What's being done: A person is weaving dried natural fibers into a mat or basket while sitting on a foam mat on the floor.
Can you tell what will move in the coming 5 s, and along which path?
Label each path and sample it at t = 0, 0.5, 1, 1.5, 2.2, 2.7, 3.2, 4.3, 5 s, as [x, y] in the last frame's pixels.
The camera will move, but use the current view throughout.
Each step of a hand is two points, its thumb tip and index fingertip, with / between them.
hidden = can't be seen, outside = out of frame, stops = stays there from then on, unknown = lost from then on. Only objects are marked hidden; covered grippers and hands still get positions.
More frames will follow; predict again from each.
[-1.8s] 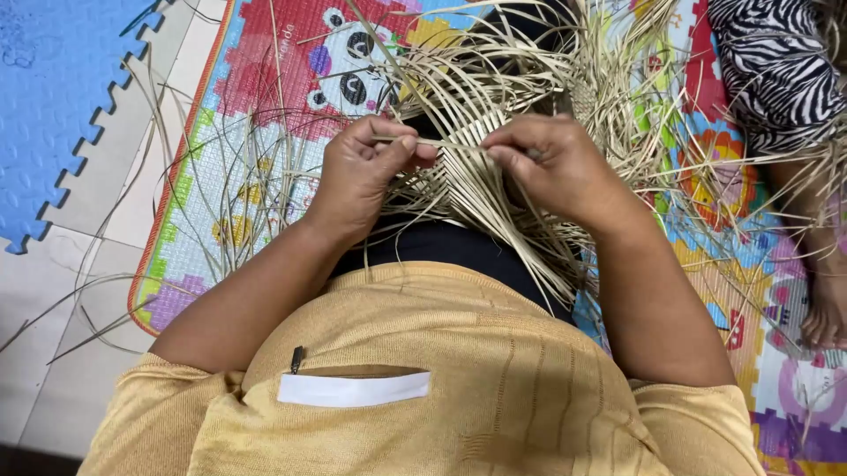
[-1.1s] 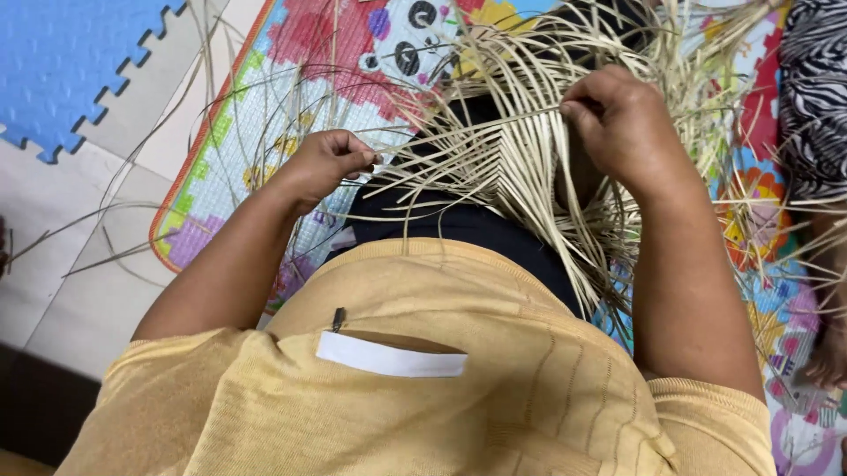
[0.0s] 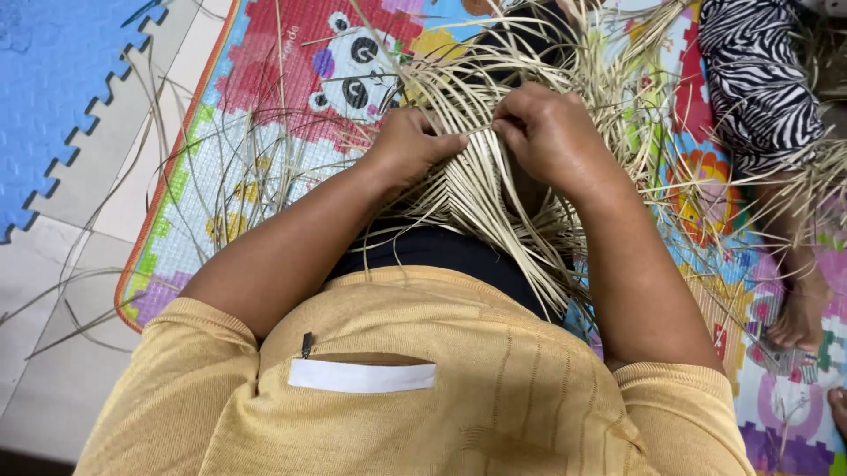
partly woven straw basket: [516, 139] [519, 152] [518, 159] [521, 157] [520, 154] [524, 163] [527, 166] [522, 158] [521, 157]
left hand: [458, 145]/[449, 145] [458, 154]/[427, 139] [462, 157]/[446, 156] [466, 158]/[445, 153] [479, 159]/[459, 157] [493, 174]/[473, 176] [496, 180]/[478, 179] [494, 167]/[473, 160] [482, 157]/[475, 164]
right hand: [500, 127]/[500, 127] [634, 66]/[635, 56] [566, 151]/[568, 146] [509, 164]/[514, 154] [512, 169]/[518, 164] [522, 184]/[518, 178] [511, 185]/[523, 181] [501, 168]/[495, 159] [505, 154]/[493, 153]

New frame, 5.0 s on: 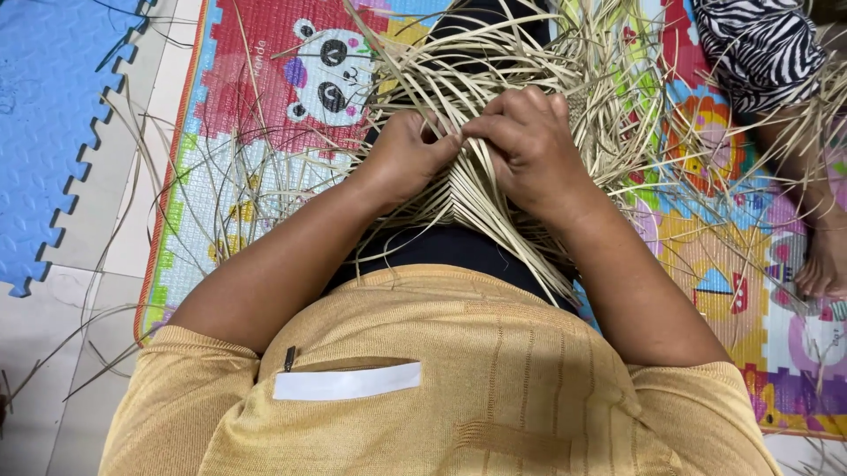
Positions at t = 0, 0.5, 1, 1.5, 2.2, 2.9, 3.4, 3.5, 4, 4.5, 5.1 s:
left hand: [460, 140]/[455, 148] [457, 150]/[452, 157] [460, 159]/[459, 156] [469, 152]/[463, 147] [459, 132]/[464, 146] [455, 131]/[450, 110] [464, 114]/[451, 123] [461, 100]/[451, 101] [343, 56]/[348, 73] [445, 148]/[447, 147] [444, 152]/[447, 155]
right hand: [483, 133]/[470, 135] [478, 158]/[470, 157] [466, 133]/[464, 136] [474, 147]/[474, 146] [488, 156]/[483, 159] [487, 134]/[490, 134] [474, 172]/[468, 164] [472, 174]/[466, 166] [468, 175]/[470, 172] [478, 170]/[491, 171] [477, 170]/[491, 153]

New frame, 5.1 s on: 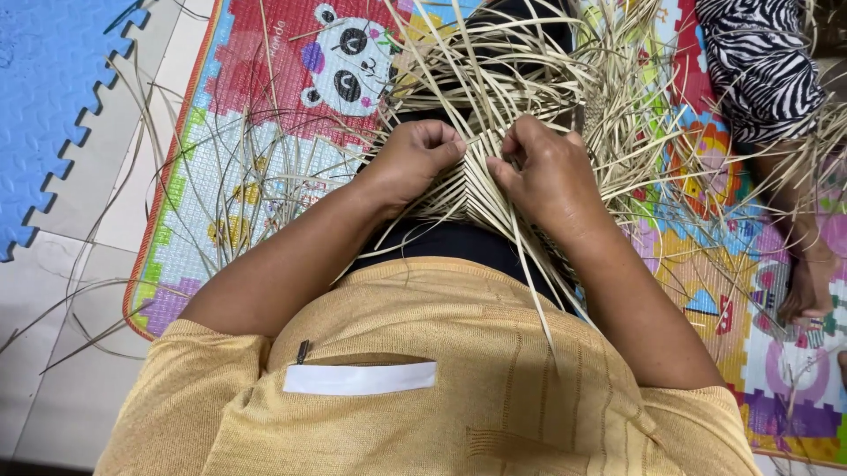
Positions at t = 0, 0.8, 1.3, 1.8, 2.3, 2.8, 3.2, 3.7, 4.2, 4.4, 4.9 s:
partly woven straw basket: [516, 132] [512, 131] [514, 139] [511, 133] [513, 139] [515, 142] [517, 147] [526, 149] [529, 141] [519, 142] [520, 141]
left hand: [463, 150]/[465, 152] [465, 148]/[471, 149] [471, 151]/[472, 153] [465, 134]/[461, 150] [460, 142]/[450, 152] [475, 133]/[465, 147] [460, 128]/[456, 141] [465, 121]/[458, 135] [447, 135]/[437, 111] [489, 139]/[477, 136] [489, 116]/[471, 122]
right hand: [493, 170]/[509, 155] [483, 161]/[477, 158] [469, 133]/[476, 120] [477, 156]/[474, 151] [506, 101]/[509, 97] [479, 186]/[477, 166] [595, 267]/[589, 260] [705, 270]/[719, 251] [501, 203]/[494, 167] [496, 213]/[487, 181] [495, 208]/[483, 181]

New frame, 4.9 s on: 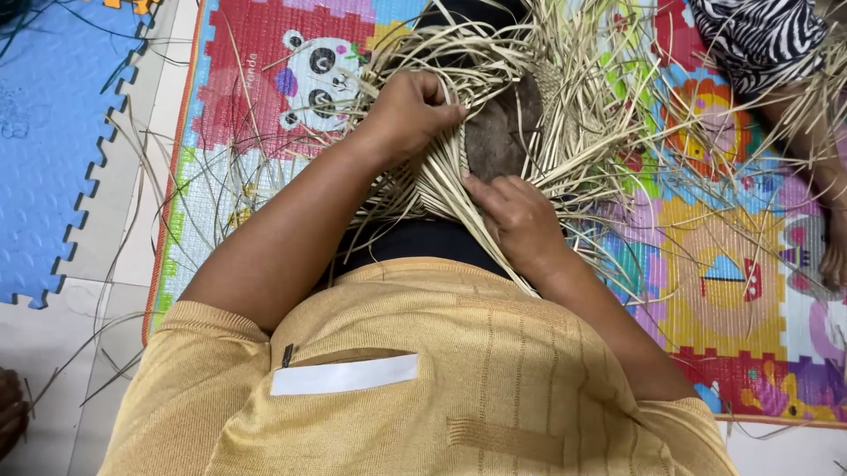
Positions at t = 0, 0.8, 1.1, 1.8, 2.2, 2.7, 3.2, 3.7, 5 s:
left hand: [459, 116]/[442, 124] [452, 127]/[443, 137] [451, 151]/[448, 158] [441, 140]/[431, 143] [438, 171]/[426, 157] [453, 152]/[428, 161] [458, 148]/[441, 150] [421, 123]/[411, 112] [456, 150]/[450, 166]
right hand: [479, 204]/[462, 179] [511, 162]/[521, 143] [513, 136]/[515, 116] [460, 204]/[465, 173] [460, 206]/[465, 174] [459, 211]/[464, 168] [464, 210]/[466, 169] [465, 211]/[467, 169] [478, 158]/[477, 145]

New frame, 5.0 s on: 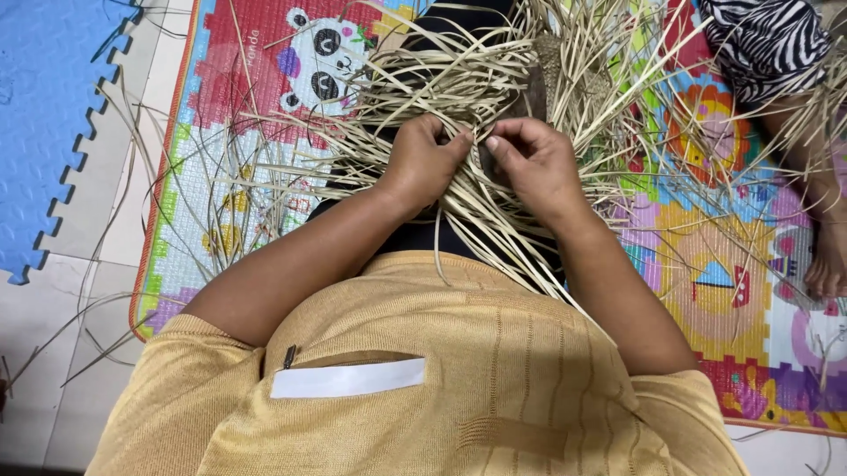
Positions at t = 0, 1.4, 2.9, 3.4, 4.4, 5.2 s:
left hand: [468, 138]/[460, 154] [474, 138]/[461, 144] [472, 129]/[461, 144] [462, 123]/[437, 148] [456, 169]/[437, 190] [441, 192]/[429, 194]
right hand: [490, 148]/[490, 134] [498, 132]/[484, 121] [454, 180]/[443, 182] [375, 269]/[377, 264] [385, 281]/[392, 280] [388, 282]/[395, 285]

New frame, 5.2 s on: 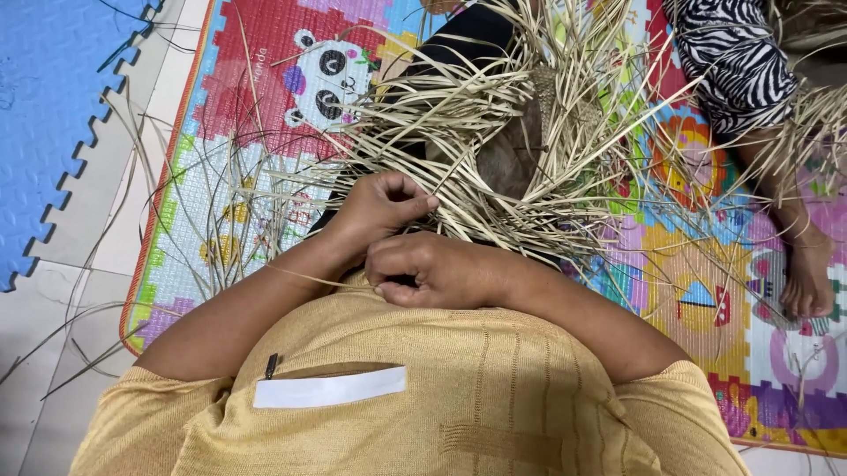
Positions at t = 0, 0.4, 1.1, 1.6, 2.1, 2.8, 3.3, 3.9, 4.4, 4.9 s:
partly woven straw basket: [503, 148] [494, 159] [496, 157] [493, 148] [491, 148] stops
left hand: [434, 205]/[423, 207] [426, 198]/[421, 203] [432, 181]/[429, 192] [423, 193]/[418, 200] [424, 193]/[423, 194] [410, 174]/[410, 177] [414, 177]/[415, 178] [415, 183]/[423, 181] [418, 182]/[427, 177] [418, 184]/[432, 185]
right hand: [384, 292]/[391, 295] [379, 295]/[386, 296] [373, 293]/[369, 296] [491, 161]/[475, 153] [495, 160]/[491, 151] [479, 168]/[481, 155] [456, 188]/[447, 176] [472, 168]/[466, 159] [450, 181]/[447, 168] [430, 172]/[429, 166]

